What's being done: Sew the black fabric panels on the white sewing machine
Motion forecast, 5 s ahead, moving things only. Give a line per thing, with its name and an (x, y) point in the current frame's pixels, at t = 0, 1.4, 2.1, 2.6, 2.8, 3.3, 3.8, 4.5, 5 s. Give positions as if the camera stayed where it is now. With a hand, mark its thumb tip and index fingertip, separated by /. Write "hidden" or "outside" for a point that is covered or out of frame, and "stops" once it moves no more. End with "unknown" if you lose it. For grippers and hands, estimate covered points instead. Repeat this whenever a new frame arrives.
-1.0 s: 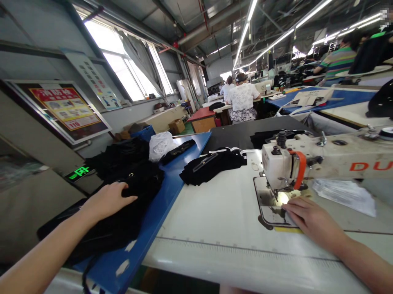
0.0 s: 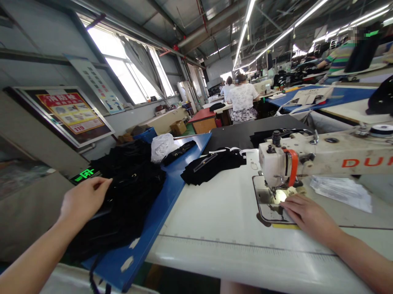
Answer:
black fabric panel: (104, 200) (226, 208) (231, 199) (232, 195) (232, 196) (231, 200) (228, 211) stops
small white label: hidden hidden hidden (328, 178) (329, 176) (283, 189) (257, 193) (254, 196) (256, 197)
left hand: (109, 177)/(110, 181) (261, 223)/(264, 204) (257, 219)/(262, 201) (254, 217)/(260, 201) unknown
right hand: (285, 207)/(280, 208) (343, 193)/(339, 197) (339, 187)/(334, 191) (342, 185)/(332, 185) (341, 179)/(332, 179) (297, 202)/(295, 207) (283, 216)/(276, 213) (279, 228)/(272, 221) (278, 227)/(271, 221)

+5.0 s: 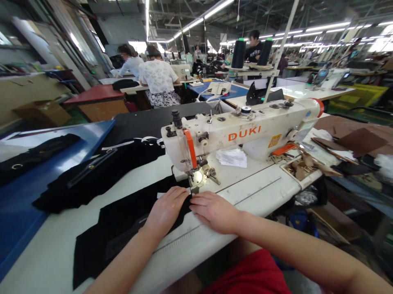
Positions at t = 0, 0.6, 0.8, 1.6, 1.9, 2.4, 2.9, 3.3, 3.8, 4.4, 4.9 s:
black fabric panel: (132, 227) (131, 227) (132, 227) (143, 209) (143, 210) (144, 208) (145, 208) (144, 207) (128, 233) (25, 156) (92, 169)
small white label: (172, 194) (172, 195) (173, 195) (177, 187) (177, 187) (177, 184) (177, 185) (178, 181) (169, 199) (85, 129) hidden
left hand: (182, 199)/(191, 195) (182, 198)/(190, 196) (183, 200)/(190, 195) (191, 195)/(194, 184) (191, 194)/(194, 184) (191, 193)/(195, 183) (190, 192)/(194, 182) (190, 188)/(192, 179) (158, 244)/(159, 212) (68, 159)/(76, 150) outside
right hand: (194, 216)/(188, 212) (194, 215)/(189, 211) (194, 212)/(189, 210) (197, 185)/(198, 187) (198, 186)/(199, 188) (198, 186)/(199, 188) (197, 187)/(197, 189) (197, 186)/(199, 189) (199, 189)/(197, 192) (199, 191)/(194, 195) (199, 195)/(194, 196)

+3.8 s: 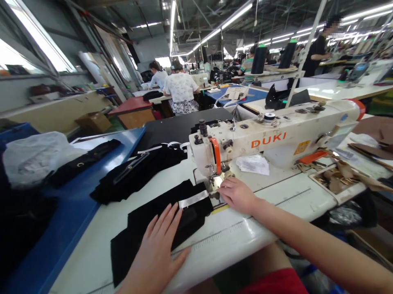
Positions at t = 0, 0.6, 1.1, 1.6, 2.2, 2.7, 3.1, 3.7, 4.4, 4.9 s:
black fabric panel: (161, 225) (95, 155) (135, 167) stops
black fabric panel: hidden hidden outside (0, 284) (137, 236) (167, 215) (167, 216) (169, 217) (170, 219) (165, 219)
small white label: (193, 199) (131, 135) hidden hidden hidden hidden hidden hidden hidden hidden
small white label: hidden hidden hidden hidden hidden hidden hidden (251, 161) (218, 210) (195, 196)
left hand: (185, 240)/(186, 210) (119, 159)/(124, 152) (18, 217)/(16, 201) unknown
right hand: (221, 193)/(218, 195) (221, 194)/(216, 198) (221, 198)/(216, 199) (222, 197)/(217, 198) (224, 194)/(222, 199) (257, 170)/(254, 170) (257, 169)/(255, 173) (259, 163)/(254, 164) (217, 210)/(217, 217) (213, 219)/(208, 212)

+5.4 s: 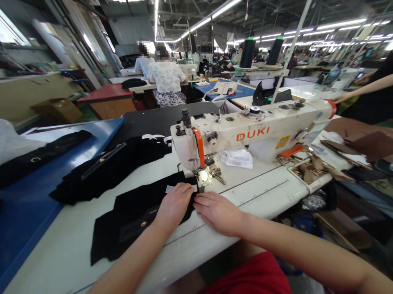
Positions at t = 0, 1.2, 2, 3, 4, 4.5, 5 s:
black fabric panel: (144, 216) (145, 215) (152, 206) (154, 201) (79, 235) (102, 167) (104, 163)
small white label: (181, 189) (182, 191) (184, 185) (183, 180) hidden hidden hidden
left hand: (189, 192)/(195, 192) (192, 198)/(198, 192) (197, 193)/(200, 183) (197, 185)/(198, 178) (87, 234)/(105, 211) (120, 164)/(114, 155) unknown
right hand: (197, 214)/(193, 208) (201, 196)/(199, 195) (203, 185)/(203, 187) (203, 184)/(202, 186) (204, 190)/(200, 193) (205, 192)/(201, 195) (204, 195)/(199, 195)

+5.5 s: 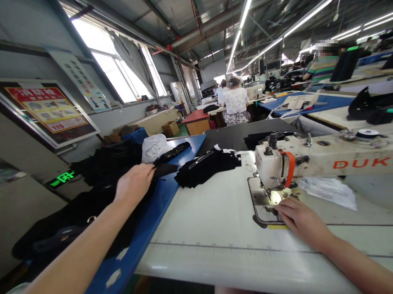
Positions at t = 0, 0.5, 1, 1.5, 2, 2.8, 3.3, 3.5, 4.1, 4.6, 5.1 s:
black fabric panel: (126, 196) (134, 156) (215, 211) (228, 209) (225, 210) (232, 214) (227, 216) (227, 216) (227, 214) stops
small white label: hidden hidden hidden hidden (320, 184) (282, 208) (257, 202) stops
left hand: (155, 169)/(151, 164) (135, 136)/(131, 134) (254, 218)/(257, 217) (264, 210)/(262, 201) (260, 217)/(260, 201) (273, 223)/(286, 211) (260, 207)/(267, 210) (261, 208)/(268, 211) (263, 207)/(269, 209) (265, 209)/(270, 211) (268, 214)/(271, 203)
right hand: (280, 211)/(273, 213) (280, 210)/(272, 212) (286, 208)/(280, 210) (327, 193)/(325, 197) (328, 190)/(324, 194) (278, 217)/(280, 222) (278, 230)/(272, 224) (278, 229)/(272, 223) (280, 229)/(272, 223) (279, 216)/(274, 213) (276, 209)/(275, 209)

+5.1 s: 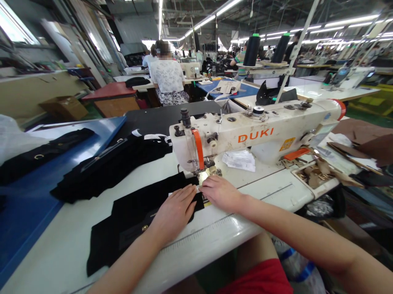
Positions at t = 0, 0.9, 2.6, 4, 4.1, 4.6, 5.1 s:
black fabric panel: (145, 219) (149, 209) hidden (98, 165) stops
black fabric panel: hidden hidden hidden outside (78, 278) (125, 231) (142, 219)
small white label: (184, 191) (185, 183) hidden hidden hidden hidden hidden
left hand: (195, 202)/(198, 190) (196, 193)/(199, 183) unknown
right hand: (202, 194)/(202, 194) (203, 186)/(202, 187) (206, 190)/(202, 194) (200, 202)/(194, 204) (186, 221)/(179, 217) (165, 223)/(172, 213) (220, 184)/(217, 183)

